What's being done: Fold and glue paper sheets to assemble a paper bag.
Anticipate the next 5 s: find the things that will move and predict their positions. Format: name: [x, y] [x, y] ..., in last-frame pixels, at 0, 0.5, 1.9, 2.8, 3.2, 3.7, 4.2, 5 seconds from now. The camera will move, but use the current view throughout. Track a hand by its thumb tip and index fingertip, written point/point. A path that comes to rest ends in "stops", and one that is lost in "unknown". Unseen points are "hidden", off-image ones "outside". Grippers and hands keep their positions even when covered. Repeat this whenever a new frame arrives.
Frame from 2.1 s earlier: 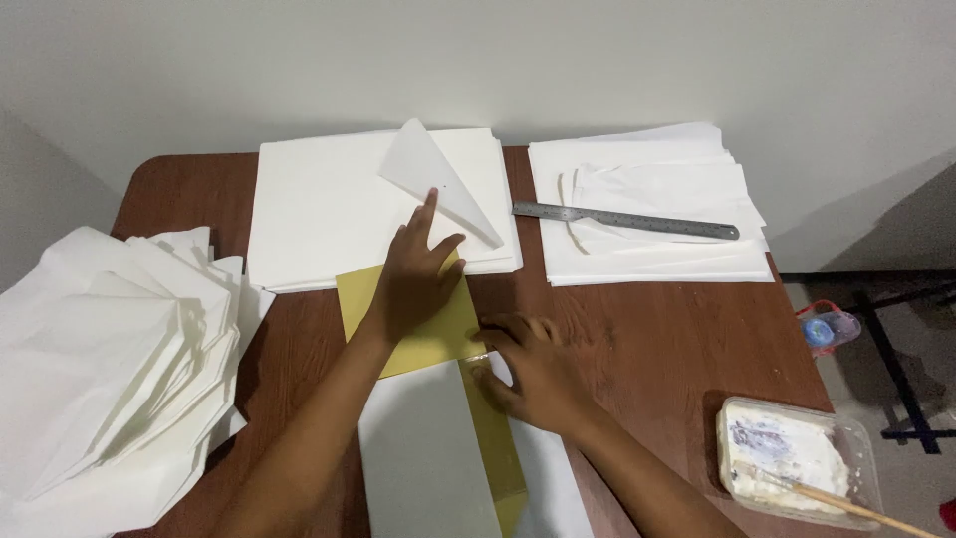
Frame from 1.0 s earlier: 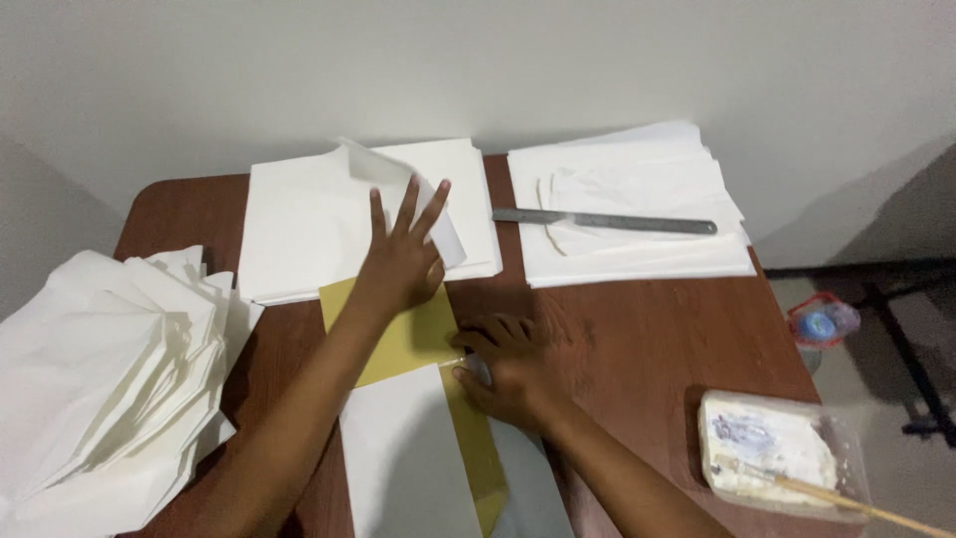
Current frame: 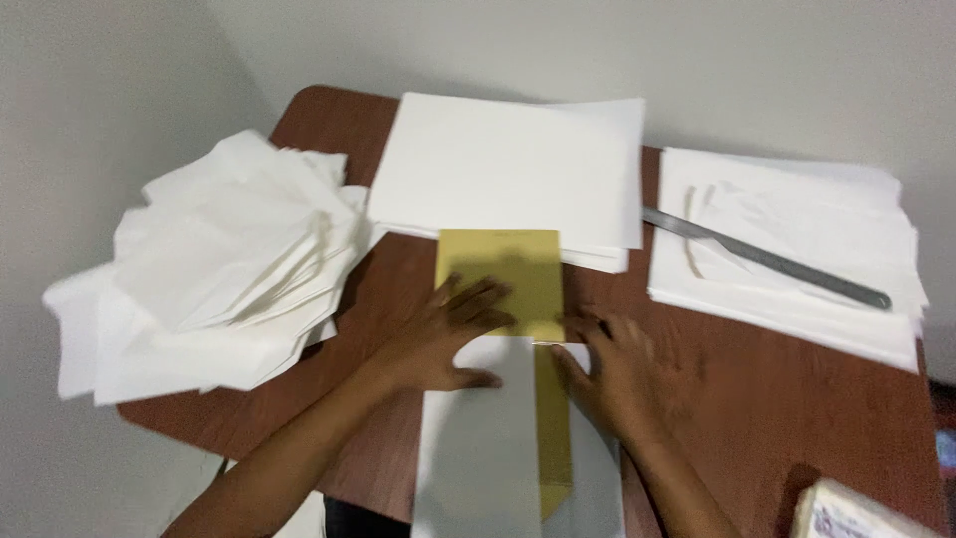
clear plastic glue tub: [863, 517] [863, 517] [863, 517] [863, 517] outside [728, 437] [726, 437] [733, 440]
long wooden glue brush: outside outside outside outside outside [817, 418] outside outside
left hand: [502, 381]/[509, 318] [504, 377]/[513, 306] [504, 379]/[517, 332] [500, 383]/[524, 340] [489, 380]/[516, 341] [535, 382]/[565, 368] [623, 444]/[638, 395] [710, 521]/[691, 389]
right hand: [554, 343]/[565, 319] [650, 303]/[651, 280] [552, 367]/[559, 334] outside outside [796, 413]/[794, 421] [932, 408]/[887, 407] [913, 442]/[872, 437]

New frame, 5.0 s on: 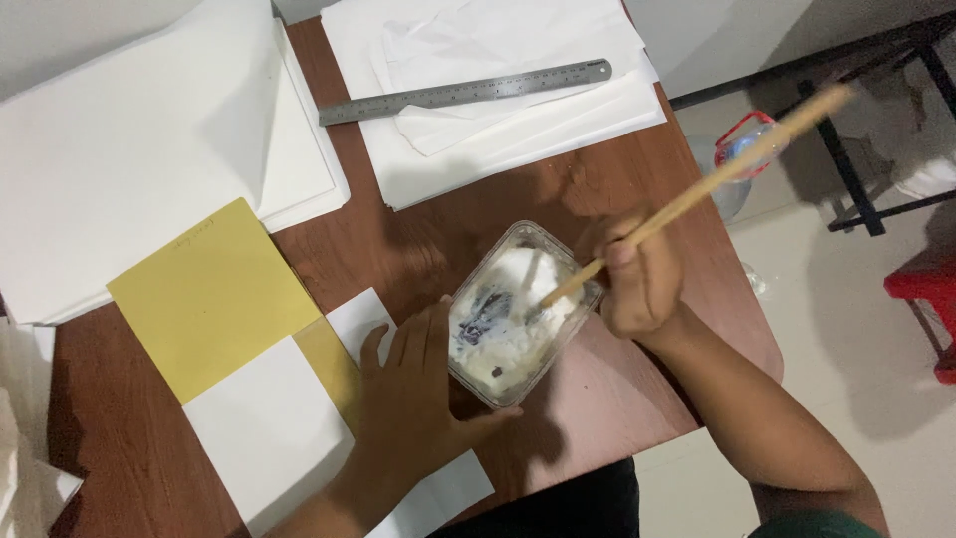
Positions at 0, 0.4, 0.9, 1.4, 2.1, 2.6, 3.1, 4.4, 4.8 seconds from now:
long wooden glue brush: [684, 202] [634, 311] [650, 221] [599, 384] [625, 341] [675, 317] [654, 301] [655, 217] [669, 184]
right hand: [619, 251]/[597, 259] [568, 298]/[567, 290] [582, 237]/[572, 260] [529, 328]/[540, 340] [562, 309]/[565, 302] [604, 282]/[593, 286] [587, 277]/[581, 285] [588, 246]/[568, 262] [598, 218]/[583, 221]

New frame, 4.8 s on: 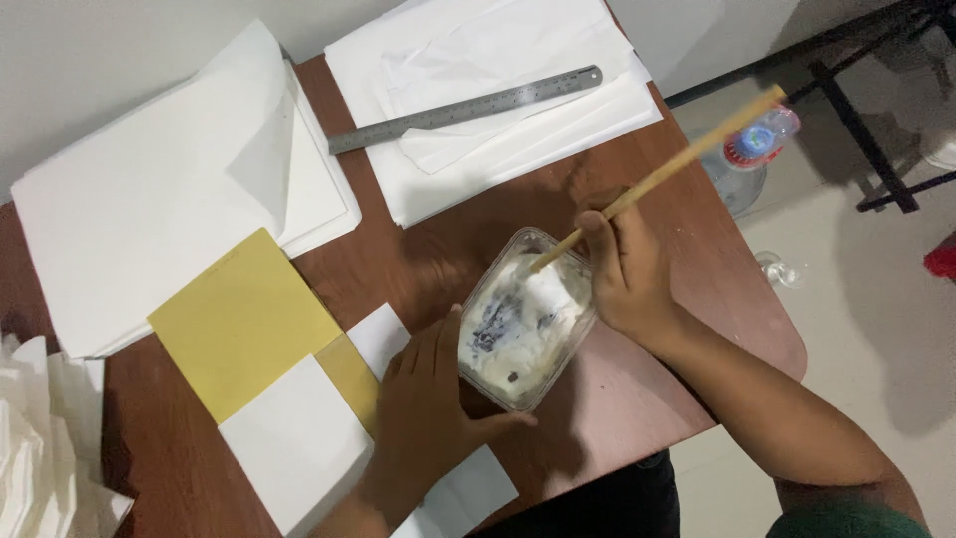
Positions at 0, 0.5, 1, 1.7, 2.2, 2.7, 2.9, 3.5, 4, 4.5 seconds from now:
clear plastic glue tub: [523, 320] [532, 303] stops
long wooden glue brush: [651, 181] [667, 186] [512, 216] [382, 336] [394, 318] [389, 463] [379, 487] [334, 349] [335, 345] [382, 453]
left hand: [542, 425]/[456, 309] [485, 446]/[414, 305] [317, 493]/[257, 400] [329, 520]/[274, 417] [335, 479]/[288, 395] [347, 464]/[277, 372] [347, 478]/[281, 375] [350, 482]/[276, 375] stops
right hand: [591, 218]/[579, 222] [719, 149]/[707, 164] [486, 223]/[491, 233] [394, 315]/[384, 332] [389, 317]/[381, 323] [359, 489]/[398, 449] [339, 497]/[371, 457] [316, 386]/[330, 398] [299, 385]/[320, 384] [331, 440]/[374, 430]

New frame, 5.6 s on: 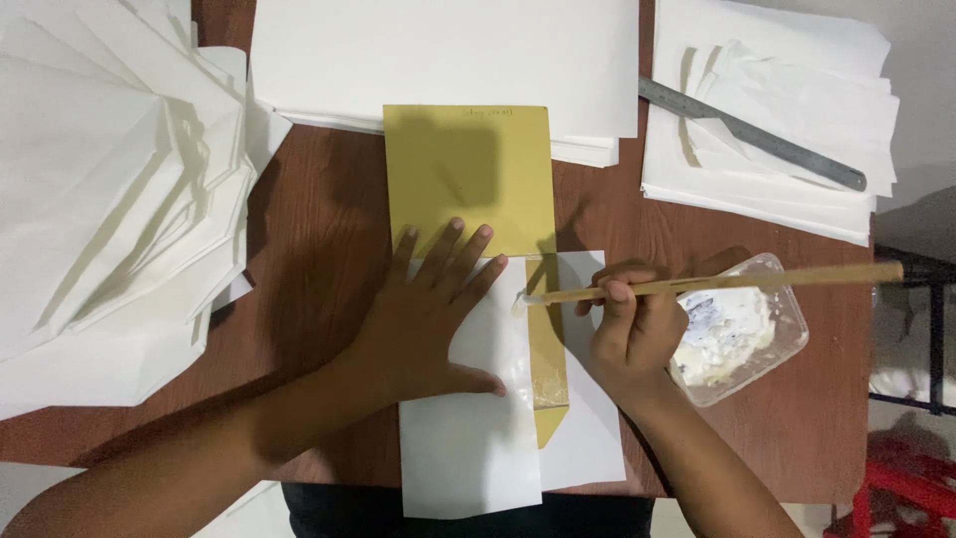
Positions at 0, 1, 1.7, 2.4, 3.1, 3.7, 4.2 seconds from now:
long wooden glue brush: [702, 282] [657, 410] [655, 389] [693, 367] [710, 282] [718, 395] [722, 378]
right hand: [623, 280]/[609, 289] [606, 375]/[594, 367] [592, 347]/[585, 337] [610, 359]/[601, 367] [639, 275]/[619, 276] [631, 380]/[611, 381] [632, 379]/[623, 387]

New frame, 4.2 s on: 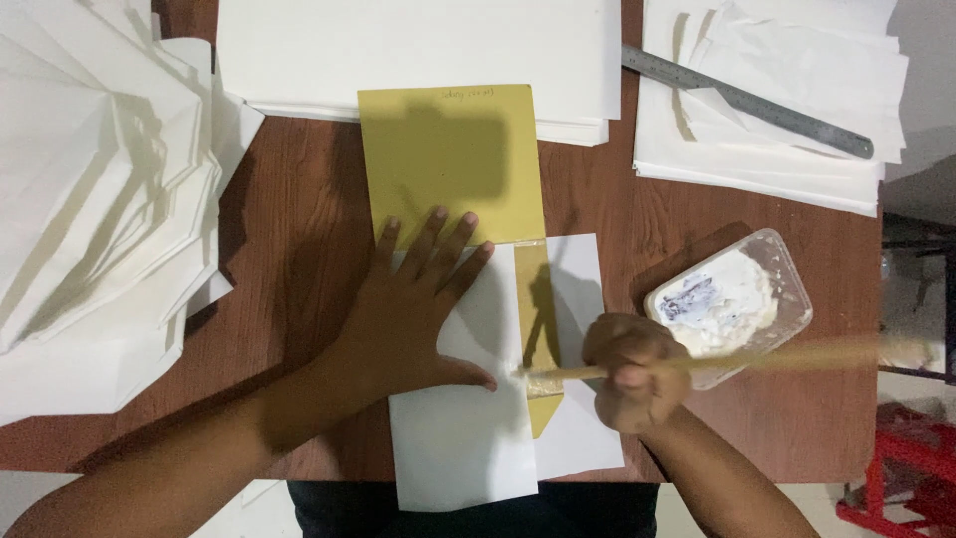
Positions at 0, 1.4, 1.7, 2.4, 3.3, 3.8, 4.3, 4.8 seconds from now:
clear plastic glue tub: [729, 306] [729, 306] [729, 306] [729, 306] [729, 306] [725, 327] [698, 317] [703, 317]
long wooden glue brush: [717, 363] [735, 378] [699, 356] [881, 279] [950, 197] [953, 326] [888, 360] [901, 362]
left hand: [493, 392]/[488, 246] [496, 395]/[491, 245] [495, 395]/[491, 243] [477, 314]/[494, 251] [616, 392]/[633, 271] [669, 428]/[709, 249] [638, 421]/[701, 239] [646, 418]/[698, 238]
right hand: [624, 367]/[616, 375] [690, 368]/[657, 367] [611, 346]/[601, 359] [902, 284]/[865, 269] [908, 192]/[884, 205] [845, 307]/[813, 306] [786, 325]/[788, 317] [822, 325]/[761, 319]

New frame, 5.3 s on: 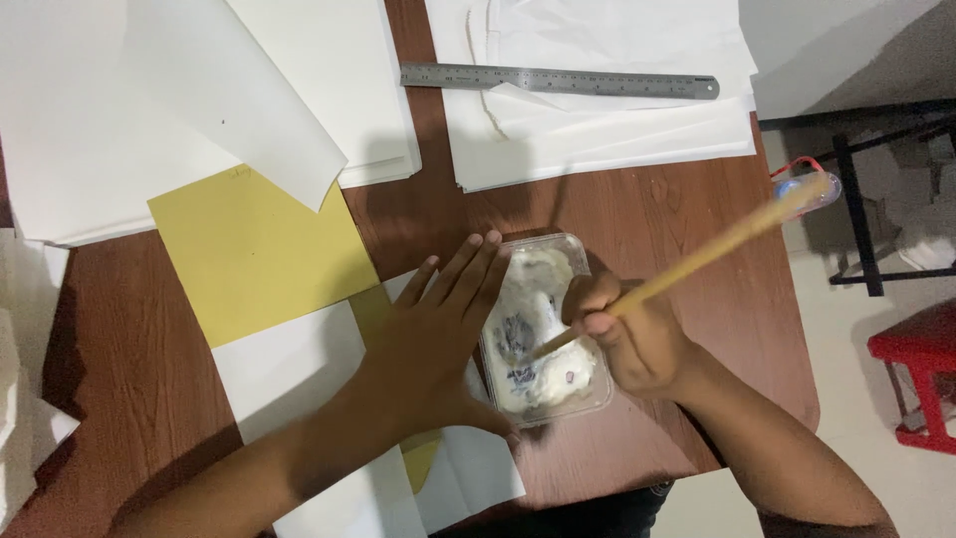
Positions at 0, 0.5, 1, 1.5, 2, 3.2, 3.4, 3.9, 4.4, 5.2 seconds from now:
long wooden glue brush: [675, 271] [679, 320] [671, 371] [669, 249] [748, 377] [551, 505] outside [493, 372] [506, 508] [515, 470]
left hand: [521, 444]/[504, 252] [521, 445]/[504, 253] [521, 445]/[504, 253] [519, 451]/[505, 254] [524, 446]/[514, 259] [389, 490]/[327, 380] [387, 489]/[324, 381] stops
right hand: [596, 320]/[584, 329] [579, 344]/[570, 343] [567, 360]/[569, 357] [593, 301]/[578, 316] [653, 341]/[639, 340] [454, 477]/[450, 470] [427, 533]/[441, 487] [423, 433]/[426, 437] [421, 467]/[443, 458] [403, 478]/[431, 467]

